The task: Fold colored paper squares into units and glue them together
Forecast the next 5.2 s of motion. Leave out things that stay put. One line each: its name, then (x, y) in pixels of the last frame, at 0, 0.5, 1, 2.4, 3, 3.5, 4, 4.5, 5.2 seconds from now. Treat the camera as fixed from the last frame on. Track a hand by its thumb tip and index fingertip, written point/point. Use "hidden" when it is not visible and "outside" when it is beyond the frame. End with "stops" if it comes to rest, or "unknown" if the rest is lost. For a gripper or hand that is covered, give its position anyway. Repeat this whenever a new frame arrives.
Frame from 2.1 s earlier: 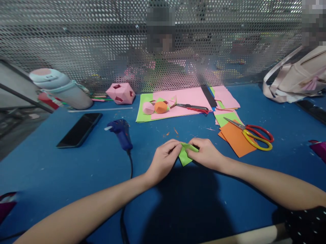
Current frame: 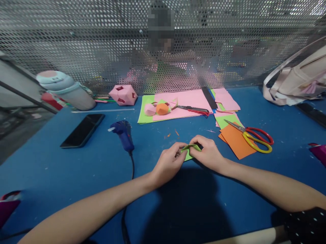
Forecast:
folded green paper square: (189, 152) (188, 152) (186, 148) (185, 144) (185, 148) (186, 146) (182, 147) (186, 150) (187, 152)
left hand: (186, 151)/(188, 148) (187, 154)/(188, 146) (184, 144)/(184, 146) (179, 139)/(183, 136) (185, 144)/(185, 147) (184, 144)/(185, 143) (184, 141)/(182, 141) (186, 145)/(184, 147) (186, 145)/(186, 150)

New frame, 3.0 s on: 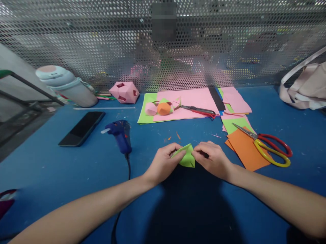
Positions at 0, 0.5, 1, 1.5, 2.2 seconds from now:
left hand: (186, 151)/(186, 155) (185, 151)/(187, 151) (185, 149)/(183, 148) (187, 153)/(185, 155) (187, 153)/(187, 159)

